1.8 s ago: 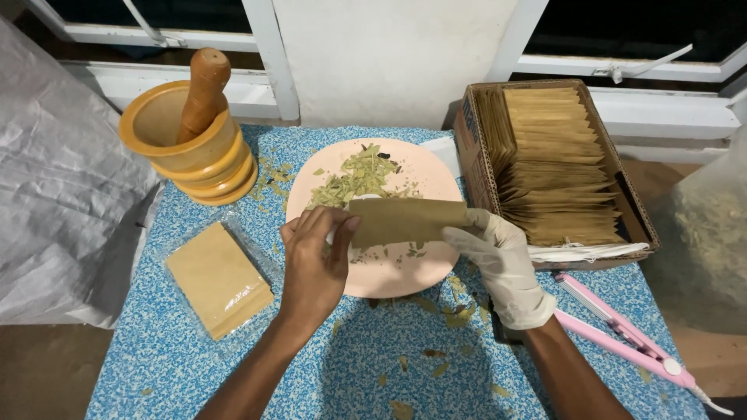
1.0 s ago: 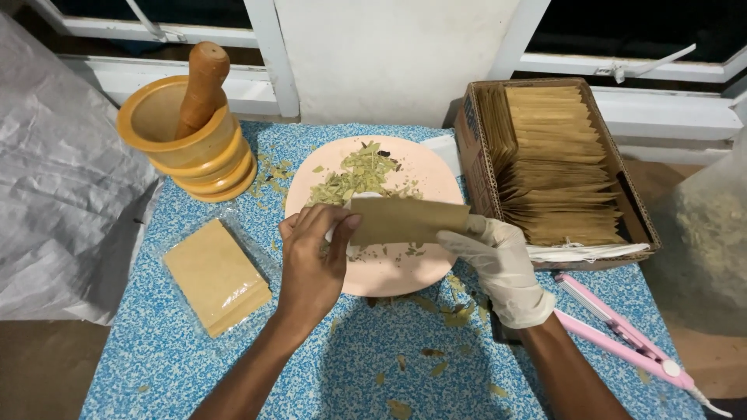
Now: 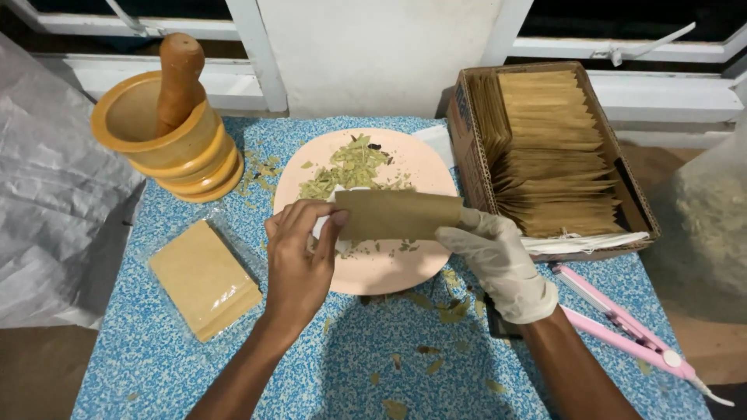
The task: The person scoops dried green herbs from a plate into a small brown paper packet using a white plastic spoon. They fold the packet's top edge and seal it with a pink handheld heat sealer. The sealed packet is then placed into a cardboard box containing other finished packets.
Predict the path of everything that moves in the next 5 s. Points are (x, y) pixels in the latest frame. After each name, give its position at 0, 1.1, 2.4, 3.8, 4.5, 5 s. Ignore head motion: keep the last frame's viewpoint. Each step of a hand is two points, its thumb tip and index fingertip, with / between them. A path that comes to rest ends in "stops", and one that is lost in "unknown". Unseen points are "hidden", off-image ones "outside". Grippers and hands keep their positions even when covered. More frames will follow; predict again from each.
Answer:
brown paper packet: (398, 215) (397, 221) (403, 226) (411, 209) (415, 209) (398, 225)
white tea bag sachet: (336, 211) (340, 208) (347, 208) (349, 207) (351, 207) (340, 203)
right hand: (433, 235)/(426, 220) (432, 229)/(424, 219) (432, 240)/(429, 241) (438, 233)/(430, 237) (447, 228)/(434, 234) (450, 234)/(434, 243)

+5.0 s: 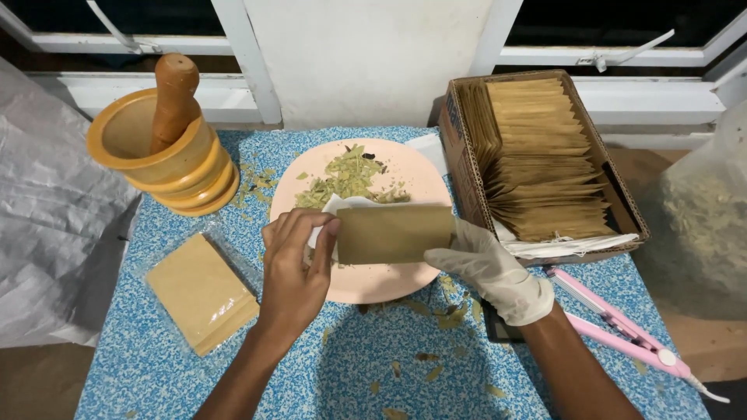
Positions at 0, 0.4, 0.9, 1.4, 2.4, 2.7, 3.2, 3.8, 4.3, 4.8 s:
brown paper packet: (394, 234) (395, 237) (395, 238) (409, 194) (371, 249) (370, 261) (358, 274) (352, 280) (353, 281) (347, 277)
white tea bag sachet: (336, 215) (342, 215) (343, 214) (354, 220) (348, 195) (384, 198) (388, 223) (393, 229) (391, 229) (401, 234)
left hand: (331, 226)/(340, 226) (334, 226)/(341, 227) (332, 225)/(341, 226) (338, 229)/(343, 226) (402, 294)/(366, 206) (410, 311)/(381, 208) (415, 336)/(394, 224) (406, 324)/(395, 233) (414, 322)/(394, 234) (413, 320)/(384, 234)
right hand: (446, 242)/(430, 251) (447, 238)/(429, 248) (451, 237)/(431, 248) (439, 242)/(416, 252) (405, 254)/(392, 258) (433, 274)/(425, 277) (418, 253)/(398, 277) (410, 314)/(356, 281) (405, 257)/(401, 218) (411, 247)/(403, 222)

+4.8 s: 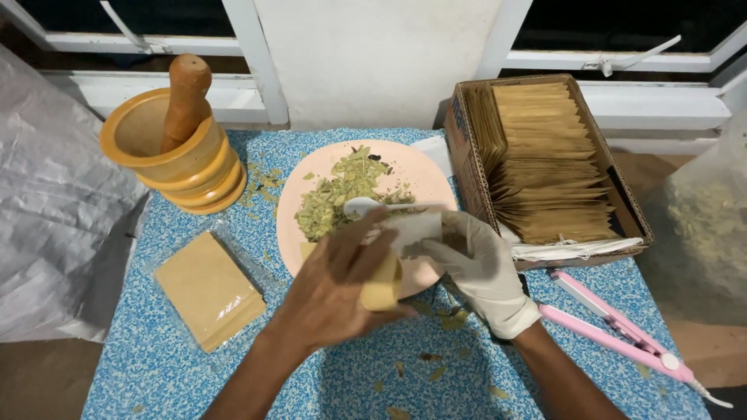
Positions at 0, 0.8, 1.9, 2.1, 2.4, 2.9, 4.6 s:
brown paper packet: (356, 273) (349, 259) (341, 257) (341, 258) (341, 259) (353, 273) (377, 298)
white tea bag sachet: (410, 232) (426, 230) (415, 254) (412, 255) (404, 256) (410, 269) hidden
left hand: (420, 316)/(393, 231) (405, 291)/(372, 218) (406, 293)/(366, 209) (406, 295)/(368, 209) (405, 300)/(366, 211) (409, 330)/(385, 225) (422, 358)/(418, 264)
right hand: (419, 245)/(411, 220) (434, 242)/(427, 213) (402, 267)/(419, 236) (396, 267)/(403, 239) (402, 261)/(413, 234) (430, 280)/(426, 248) (408, 344)/(388, 303)

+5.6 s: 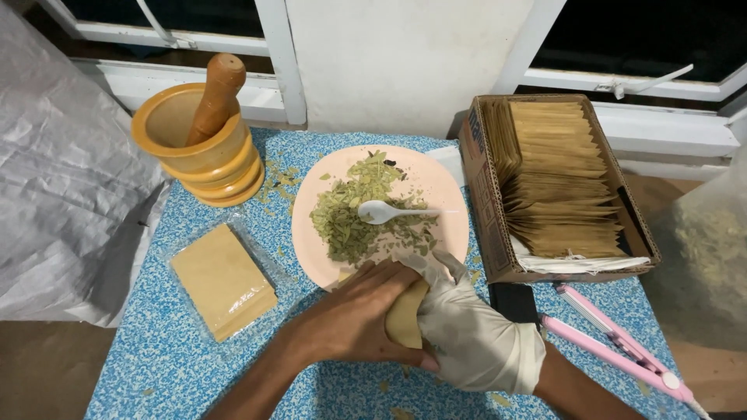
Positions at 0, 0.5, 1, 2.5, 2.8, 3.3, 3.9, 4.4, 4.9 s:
brown paper packet: (389, 307) (393, 301) (390, 300) (377, 279) (381, 282) (388, 294) (384, 289) (378, 276) (409, 274)
left hand: (432, 370)/(428, 294) (437, 362)/(430, 283) (435, 359)/(429, 284) (424, 333)/(407, 239) (429, 336)/(411, 243) (424, 345)/(425, 255) (431, 347)/(421, 250) (431, 335)/(411, 231) (420, 290)/(400, 230)
right hand: (474, 291)/(447, 311) (459, 274)/(456, 299) (424, 322)/(423, 295) (431, 306)/(414, 298) (432, 310)/(432, 325) (425, 334)/(405, 318) (479, 290)/(431, 288) (410, 304)/(396, 284) (421, 276)/(420, 257)

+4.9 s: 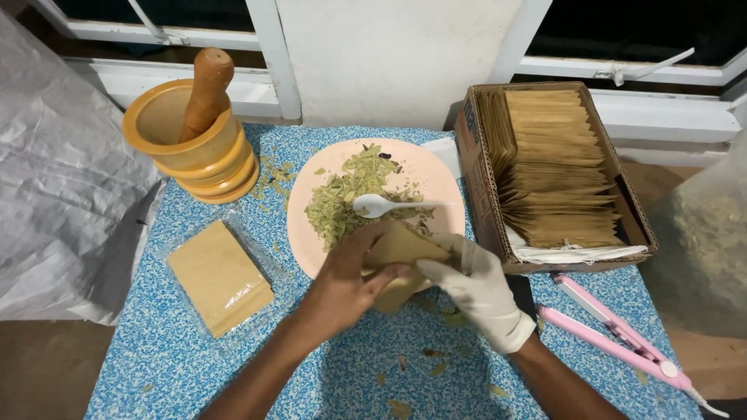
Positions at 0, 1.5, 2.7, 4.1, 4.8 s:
brown paper packet: (403, 265) (421, 270) stops
left hand: (414, 281)/(394, 221) (411, 273)/(398, 272) (408, 251)/(400, 267) (405, 253)/(401, 256) (402, 253)/(394, 260)

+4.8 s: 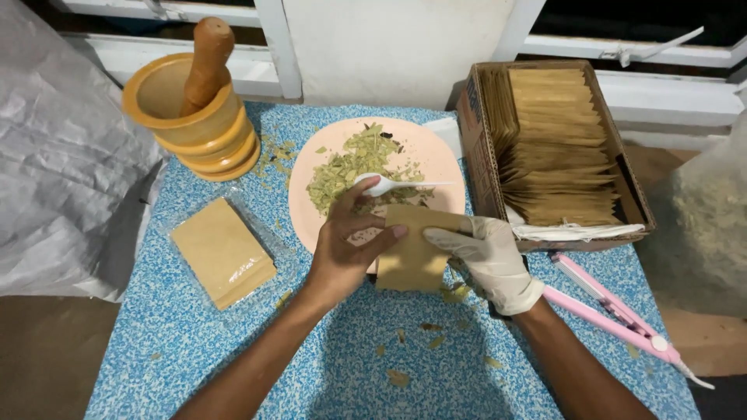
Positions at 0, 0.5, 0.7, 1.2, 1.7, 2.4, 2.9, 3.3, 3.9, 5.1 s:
brown paper packet: (418, 247) (407, 239) (408, 236) (409, 237) (412, 242) (409, 250) (418, 260) stops
pink handheld heat sealer: (607, 309) (604, 305) (603, 303) (602, 302) (594, 299) (468, 220) (462, 240) (461, 245) stops
left hand: (402, 226)/(394, 233) (393, 220)/(391, 226) (393, 216)/(387, 231) (393, 218)/(390, 225) (397, 222)/(390, 232) (401, 228)/(394, 234) (413, 244)/(405, 244) (414, 254)/(410, 249) (417, 253)/(415, 247) (421, 253)/(413, 250)
right hand: (425, 235)/(426, 222) (533, 286)/(537, 257) (555, 311)/(583, 246) (562, 310)/(576, 262) (569, 317)/(566, 253) (445, 238)/(455, 216) (433, 252)/(447, 242) (442, 265)/(462, 250) (439, 262)/(462, 253) (438, 258)/(464, 258)

